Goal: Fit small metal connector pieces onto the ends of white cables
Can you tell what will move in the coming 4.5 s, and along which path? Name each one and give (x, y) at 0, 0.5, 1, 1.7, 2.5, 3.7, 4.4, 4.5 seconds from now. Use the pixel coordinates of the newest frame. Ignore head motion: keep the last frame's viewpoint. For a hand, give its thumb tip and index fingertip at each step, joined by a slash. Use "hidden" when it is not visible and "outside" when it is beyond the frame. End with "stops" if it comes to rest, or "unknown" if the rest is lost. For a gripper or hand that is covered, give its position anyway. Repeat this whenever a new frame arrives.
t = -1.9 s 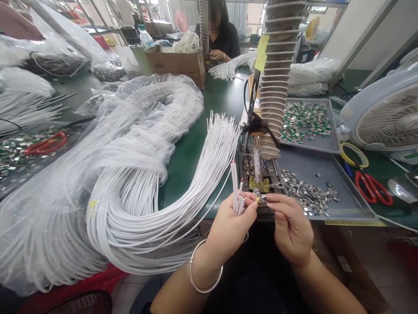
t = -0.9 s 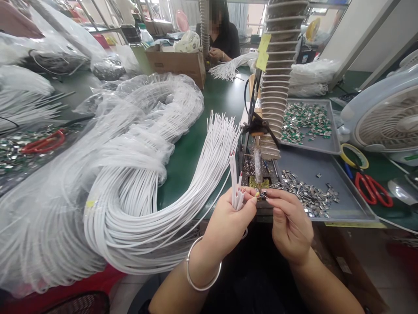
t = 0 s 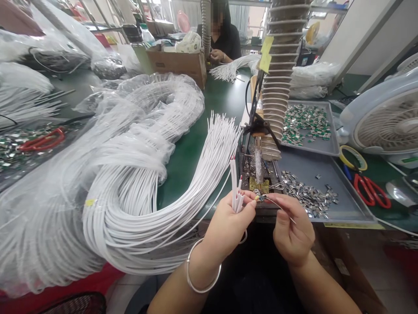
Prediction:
handful of white cables: (236, 195) (238, 194) (237, 189) (236, 189) (229, 217) (232, 205) (232, 205) (236, 205)
thin solder wire: (281, 208) (281, 209) (278, 206) (277, 204) (303, 220) (319, 191) (316, 209) (313, 219)
small metal connector: (263, 198) (263, 195) (263, 191) (263, 189) hidden hidden hidden hidden
left hand: (256, 201)/(252, 207) (258, 200)/(253, 207) (257, 196)/(254, 200) (257, 195)/(254, 200) (245, 211)/(251, 219) (251, 210)/(245, 207) (251, 207)/(249, 208) (253, 207)/(251, 208)
right hand: (278, 212)/(274, 200) (276, 209)/(269, 205) (274, 206)/(267, 202) (272, 204)/(265, 200) (296, 219)/(288, 210) (302, 185)/(297, 183) (297, 198)/(290, 198) (290, 205)/(283, 204)

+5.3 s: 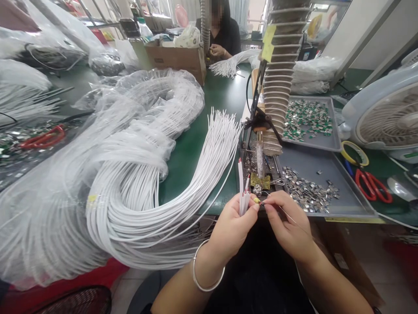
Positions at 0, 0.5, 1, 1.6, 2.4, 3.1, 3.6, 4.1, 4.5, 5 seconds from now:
handful of white cables: (244, 197) (244, 201) (244, 204) (243, 197) (245, 190) (244, 188) (244, 190) (245, 190) (245, 186) (244, 185)
small metal connector: (263, 202) (265, 206) (264, 208) (265, 200) (265, 190) (265, 188) (264, 193) (265, 189) (265, 185) (266, 184)
left hand: (260, 203)/(257, 207) (263, 206)/(261, 209) (261, 208)/(259, 214) (256, 201)/(257, 206) (258, 192)/(258, 195) (258, 192)/(258, 195) (256, 194)/(257, 198) (258, 192)/(259, 195) (257, 189)/(259, 192) (257, 188)/(258, 192)
right hand: (268, 206)/(263, 209) (271, 209)/(267, 211) (269, 209)/(263, 210) (285, 210)/(280, 204) (277, 204)/(269, 198) (276, 202)/(268, 198) (278, 207)/(270, 199) (276, 205)/(269, 201) (275, 201)/(268, 196) (273, 201)/(268, 196)

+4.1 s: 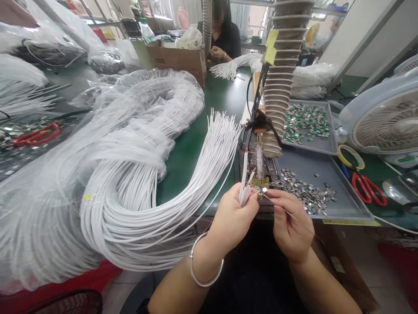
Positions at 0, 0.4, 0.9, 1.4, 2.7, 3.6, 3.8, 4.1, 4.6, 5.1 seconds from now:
handful of white cables: (244, 191) (244, 187) (243, 186) (244, 188) (237, 206) (232, 202) (232, 201) (233, 202) (240, 204) (243, 208)
thin solder wire: (286, 211) (286, 209) (286, 210) (288, 211) hidden (320, 194) (315, 188) (314, 203) (289, 217) (289, 221)
small metal connector: (265, 190) (265, 186) (265, 185) (265, 187) (257, 207) (256, 218) (258, 218) (256, 217) hidden hidden
small metal connector: hidden hidden hidden hidden hidden hidden hidden (288, 183) (264, 209) (261, 214)
left hand: (257, 194)/(258, 196) (256, 190)/(258, 194) (256, 190)/(257, 193) (256, 192)/(257, 194) (249, 206)/(253, 213) (245, 204)/(245, 207) (247, 202)/(244, 205) (250, 201)/(247, 208) (256, 205)/(254, 213) (260, 214)/(256, 217)
right hand: (275, 207)/(268, 203) (274, 203)/(268, 198) (273, 202)/(267, 198) (274, 204)/(266, 198) (299, 206)/(278, 209) (297, 181)/(292, 182) (301, 178)/(294, 177) (296, 186)/(289, 185) (270, 209)/(266, 211) (264, 210)/(263, 219)

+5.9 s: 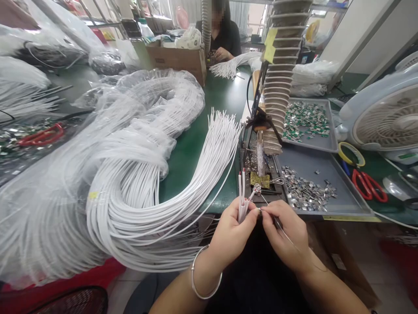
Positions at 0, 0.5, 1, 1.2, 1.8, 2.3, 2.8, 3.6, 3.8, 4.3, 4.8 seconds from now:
handful of white cables: (242, 206) (245, 207) (240, 200) (240, 196) (242, 188) (242, 188) (241, 188) (241, 190) (241, 190) (242, 188) (241, 184)
thin solder wire: (286, 234) (287, 218) (289, 216) (292, 213) (288, 208) (288, 207) (284, 206) (286, 207) (285, 207) (285, 207) (285, 204)
small metal connector: (261, 209) (265, 209) (263, 201) (263, 197) (265, 189) (266, 188) (266, 188) (265, 190) (265, 190) (264, 187) (265, 183)
left hand: (257, 208)/(255, 216) (261, 211)/(261, 217) (256, 203)/(255, 207) (256, 198)/(253, 203) (258, 191)/(258, 193) (259, 190)/(258, 193) (258, 191)/(256, 194) (258, 192)/(257, 194) (257, 191)/(256, 195) (259, 192)/(258, 196) (261, 188)/(258, 191)
right hand: (265, 213)/(260, 216) (270, 207)/(265, 211) (280, 210)/(281, 194) (280, 208)/(278, 199) (277, 204)/(270, 200) (278, 204)/(272, 198) (277, 204)/(270, 199) (277, 205)/(272, 200) (276, 205)/(271, 201) (275, 205)/(270, 200) (276, 201)/(269, 196)

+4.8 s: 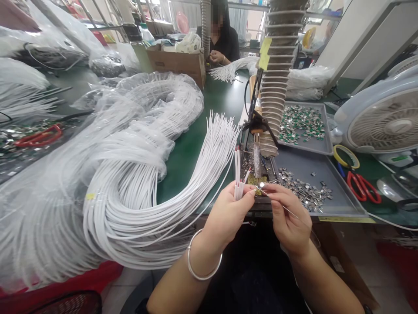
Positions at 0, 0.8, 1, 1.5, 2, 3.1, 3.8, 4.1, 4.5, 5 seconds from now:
handful of white cables: (238, 186) (237, 187) (237, 187) (234, 202) (232, 200) (235, 201) (235, 200) (235, 199) (233, 199) (242, 199)
thin solder wire: (281, 205) (278, 205) (278, 205) (289, 217) (310, 188) hidden hidden (310, 185) (300, 205) (283, 214)
small metal connector: (262, 185) (261, 186) (260, 187) (265, 206) hidden hidden hidden hidden hidden hidden
small metal connector: hidden hidden hidden hidden hidden hidden hidden hidden (275, 197) (260, 201)
left hand: (257, 190)/(255, 193) (257, 191)/(254, 194) (256, 190)/(254, 193) (249, 198)/(255, 207) (246, 201)/(244, 209) (248, 200)/(245, 202) (248, 200)/(242, 203) (250, 201)/(240, 203) (250, 196)/(245, 202) (258, 203)/(254, 207)
right hand: (272, 202)/(265, 198) (270, 202)/(263, 198) (270, 202)/(263, 198) (278, 212)/(270, 207) (296, 179)/(292, 179) (290, 180)/(286, 180) (289, 183)/(285, 183) (296, 178)/(291, 177) (282, 198)/(275, 197) (265, 205)/(259, 206)

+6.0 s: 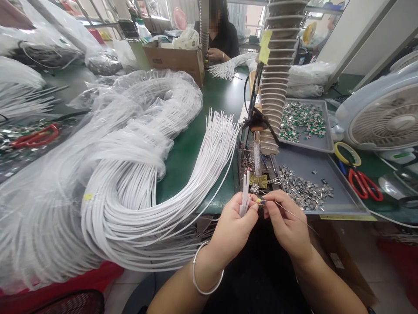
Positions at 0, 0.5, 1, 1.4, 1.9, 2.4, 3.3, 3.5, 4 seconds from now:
handful of white cables: (244, 201) (242, 196) (242, 192) (242, 188) (241, 187) (240, 190) (242, 186) stops
small metal connector: (263, 201) (262, 196) (262, 189) (263, 186) (263, 185) (262, 190) (262, 185) stops
left hand: (259, 203)/(259, 204) (254, 198)/(255, 199) (255, 193)/(255, 194) (256, 191)/(254, 192) (256, 189)/(256, 190) (259, 192)/(254, 193) (259, 189)/(256, 192) (258, 188)/(256, 191) (255, 187)/(254, 188)
right hand: (268, 203)/(262, 201) (280, 209)/(275, 202) (276, 205)/(269, 201) (275, 203)/(267, 198) (274, 201)/(267, 196) (274, 205)/(267, 200) (274, 200)/(266, 196) (274, 199)/(266, 195) (272, 198)/(264, 193)

